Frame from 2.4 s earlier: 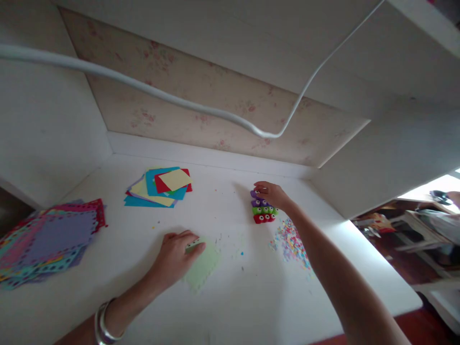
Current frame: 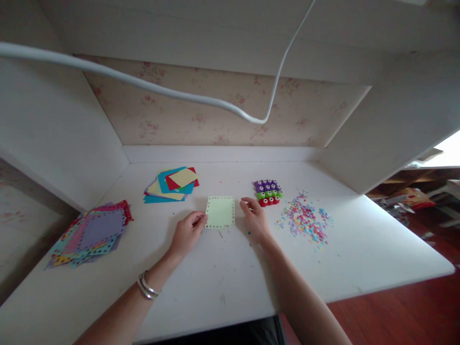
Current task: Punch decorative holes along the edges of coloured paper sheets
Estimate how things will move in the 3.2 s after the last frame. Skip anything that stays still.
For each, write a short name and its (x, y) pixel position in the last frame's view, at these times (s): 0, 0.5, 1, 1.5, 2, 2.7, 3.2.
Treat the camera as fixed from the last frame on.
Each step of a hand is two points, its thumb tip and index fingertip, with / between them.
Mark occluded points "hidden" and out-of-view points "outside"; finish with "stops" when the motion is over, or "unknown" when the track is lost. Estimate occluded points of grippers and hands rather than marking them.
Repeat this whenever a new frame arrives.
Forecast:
light green sheet with punched border: (220, 212) (126, 216) (110, 223) (93, 231) stops
left hand: (207, 217)/(206, 218) (106, 227)/(107, 228) unknown
right hand: (241, 202)/(240, 201) (240, 204)/(238, 206) (239, 205)/(237, 207) (244, 205)/(251, 220) (240, 215)/(247, 220) (236, 208)/(249, 217) (241, 204)/(248, 217)

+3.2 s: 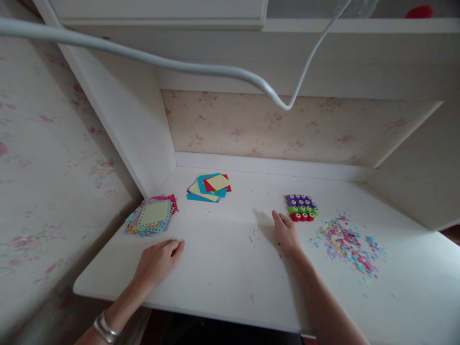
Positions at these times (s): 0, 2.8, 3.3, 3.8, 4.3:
bunch of blue and red paper sheets: (208, 187) (208, 187) (214, 178) (215, 183) (215, 183)
left hand: (181, 244)/(175, 255) (220, 193)/(219, 188) (224, 193)/(217, 191) (301, 226)/(288, 204) (301, 217)/(292, 197)
right hand: (274, 212)/(280, 226) (271, 214)/(277, 228) (286, 205)/(290, 220) (321, 191)/(314, 190) (317, 192)/(308, 194)

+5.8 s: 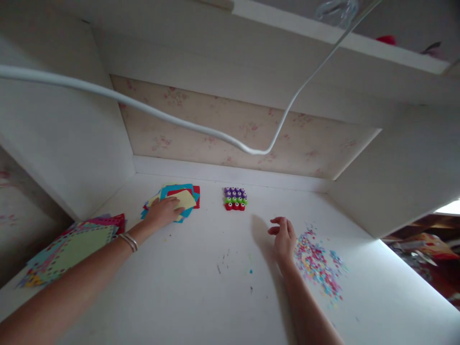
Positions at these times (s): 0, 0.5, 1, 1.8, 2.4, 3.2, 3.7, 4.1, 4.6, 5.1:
pale yellow square sheet: (184, 199) (186, 196) (227, 262) stops
bunch of blue and red paper sheets: (178, 195) (178, 195) (178, 195) (178, 195) (181, 202) stops
left hand: (182, 208)/(180, 204) (182, 201)/(183, 195) (223, 289)/(229, 268) (217, 281)/(224, 274) (185, 212)/(183, 207) (183, 208)/(184, 203) (177, 213)/(181, 208) (179, 209)/(182, 202) (181, 213)/(181, 203) (172, 207)/(180, 201)
right hand: (284, 218)/(275, 220) (279, 220)/(271, 223) (277, 219)/(269, 223) (275, 220)/(277, 236) (273, 220)/(275, 236) (271, 219)/(273, 235) stops

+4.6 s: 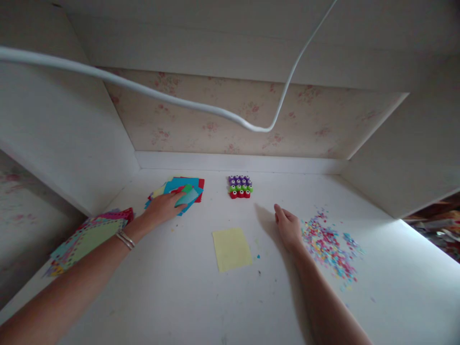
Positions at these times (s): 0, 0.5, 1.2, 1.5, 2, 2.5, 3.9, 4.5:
bunch of blue and red paper sheets: (184, 194) (185, 193) (184, 193) (183, 193) (182, 193) (184, 193) (162, 166) (178, 193)
left hand: (186, 204)/(185, 194) (176, 198)/(184, 192) (179, 196)/(185, 186) (183, 197)/(190, 188) (176, 193)/(187, 185) (186, 197)/(188, 193) (160, 171)/(160, 163) (181, 205)/(180, 188)

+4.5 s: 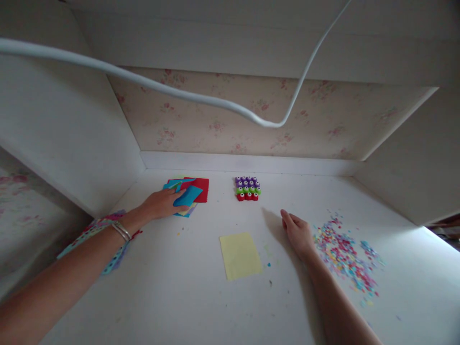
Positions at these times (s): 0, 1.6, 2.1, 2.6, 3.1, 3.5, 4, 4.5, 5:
bunch of blue and red paper sheets: (184, 195) (178, 191) (149, 189) (133, 188) (162, 200) (159, 195) (165, 197) (167, 197) (176, 202)
red square sheet: (200, 189) (200, 189) (188, 184) (193, 173) (161, 181) (173, 189) (176, 194) (184, 193) (188, 188)
left hand: (187, 207)/(186, 189) (174, 200)/(173, 199) (146, 197)/(143, 190) (131, 197)/(129, 192) (161, 200)/(158, 192) (163, 201)/(162, 195) (159, 199)/(165, 195) (166, 203)/(160, 192) (171, 205)/(176, 207)
right hand: (282, 211)/(287, 228) (281, 212)/(287, 230) (198, 189)/(206, 182) (206, 181)/(209, 177) (183, 195)/(187, 183) (194, 199)/(208, 181) (198, 199)/(200, 198) (205, 199)/(206, 197) (206, 196)/(209, 193)

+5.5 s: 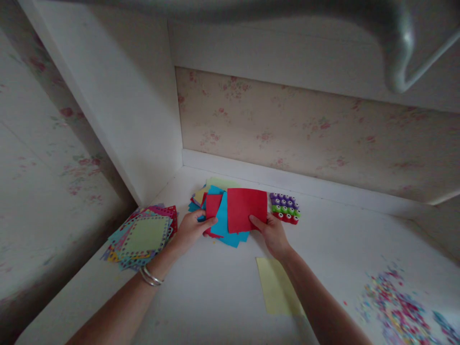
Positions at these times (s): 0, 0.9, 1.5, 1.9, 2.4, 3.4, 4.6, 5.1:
bunch of blue and red paper sheets: (218, 213) (214, 202) (197, 197) (209, 202) (209, 209) (217, 219) (215, 234) (215, 223)
red square sheet: (247, 209) (243, 217) (204, 275) (203, 292) stops
blue square sheet: hidden hidden (213, 207) (222, 207) (220, 256) stops
blue square sheet: hidden hidden (190, 182) (195, 190) (214, 213) (236, 310) hidden (211, 264)
left hand: (218, 218)/(212, 222) (211, 212)/(214, 207) (192, 206)/(185, 193) (199, 214)/(199, 203) (200, 220)/(191, 198) (205, 225)/(203, 222) (199, 240)/(210, 225) (199, 244)/(213, 231)
right hand: (252, 216)/(249, 211) (253, 219)/(252, 215) (219, 305)/(214, 246) (237, 220)/(240, 214) (241, 242)/(244, 218) (242, 252)/(237, 231) unknown

